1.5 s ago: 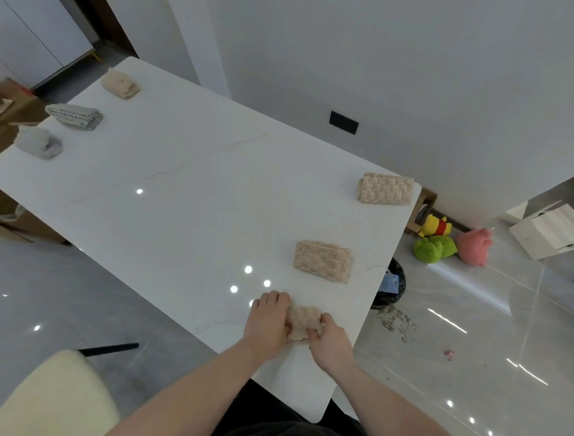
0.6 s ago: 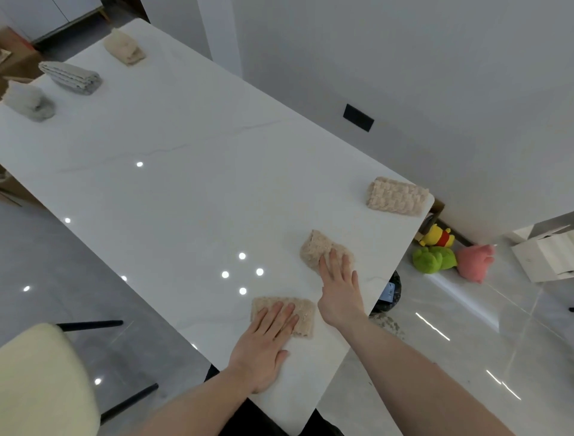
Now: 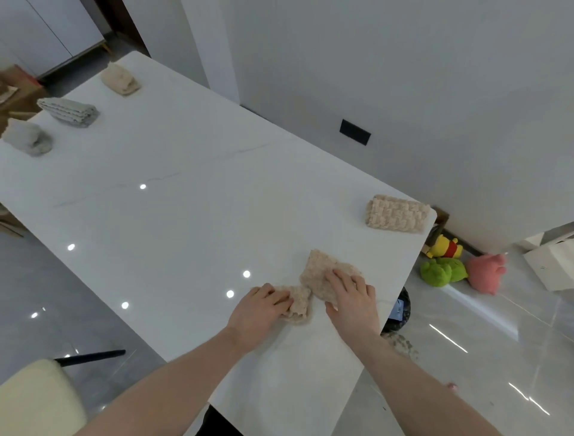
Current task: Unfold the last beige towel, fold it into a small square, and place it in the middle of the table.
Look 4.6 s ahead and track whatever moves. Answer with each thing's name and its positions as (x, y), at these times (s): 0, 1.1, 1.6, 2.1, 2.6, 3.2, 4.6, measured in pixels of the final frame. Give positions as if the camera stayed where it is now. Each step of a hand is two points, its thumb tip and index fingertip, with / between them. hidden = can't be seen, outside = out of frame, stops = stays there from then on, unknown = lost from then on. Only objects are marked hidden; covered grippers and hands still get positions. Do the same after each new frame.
beige textured folded towel: (287, 303) (280, 228) (286, 201) (290, 189) (293, 170) (298, 165) (312, 162)
beige textured folded towel: (330, 277) (331, 251) (332, 218) (333, 212) (333, 189) (340, 181) (353, 171)
left hand: (264, 327)/(286, 310) (290, 266)/(289, 231) (298, 236)/(295, 204) (286, 219)/(296, 191) (290, 199)/(301, 171) (293, 197)/(306, 167) (350, 205)/(373, 193)
right hand: (331, 312)/(329, 281) (319, 288)/(326, 257) (325, 241)/(329, 220) (318, 227)/(340, 216) (351, 198)/(339, 179) (328, 207)/(330, 191) (407, 203)/(409, 211)

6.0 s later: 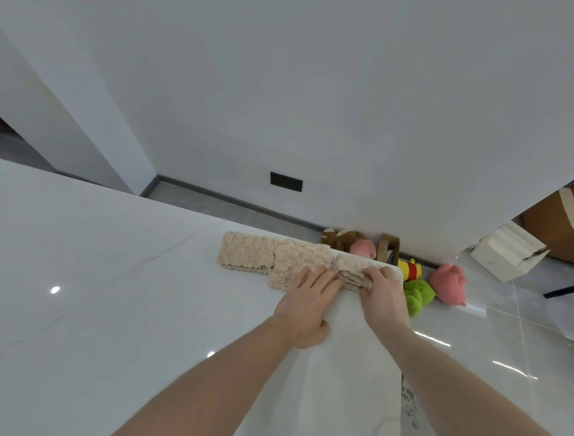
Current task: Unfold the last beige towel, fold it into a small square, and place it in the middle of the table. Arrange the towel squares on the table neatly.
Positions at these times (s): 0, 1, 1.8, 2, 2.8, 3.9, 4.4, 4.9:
peach folded towel: outside outside outside outside outside (11, 195) (9, 205) (16, 176)
left hand: (323, 316)/(341, 275) outside/(209, 367) outside outside outside outside outside outside
right hand: (365, 291)/(365, 275) (306, 402)/(312, 332) outside outside outside outside outside outside

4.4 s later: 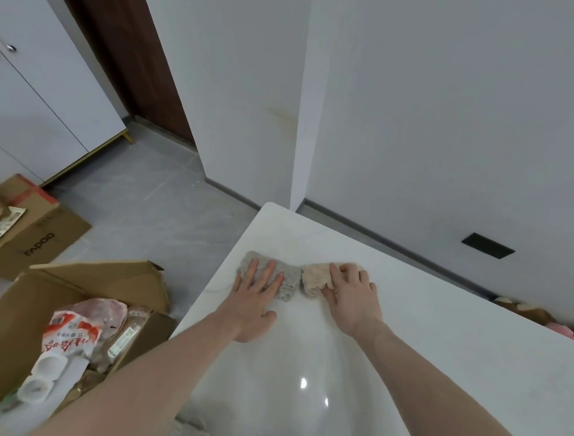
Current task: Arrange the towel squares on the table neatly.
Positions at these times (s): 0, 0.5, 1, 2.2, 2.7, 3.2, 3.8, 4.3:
peach folded towel: (328, 278) (325, 242) (328, 243) (337, 252) stops
gray ribbed folded towel: (270, 275) (282, 233) stops
light gray folded towel: (189, 427) (189, 427) (189, 427) (256, 422) (318, 393) (329, 382) (395, 306) (393, 284)
left hand: (271, 308)/(281, 271) (280, 257)/(293, 230) (273, 255)/(286, 223) (267, 435)/(248, 424) (296, 387)/(283, 390) (285, 432)/(317, 380) (375, 344)/(388, 299) (373, 317)/(386, 282)
right hand: (325, 284)/(332, 264) (322, 254)/(332, 237) (326, 265)/(332, 244) outside outside/(346, 414) outside/(339, 407) (403, 358)/(412, 315) (404, 332)/(404, 292)

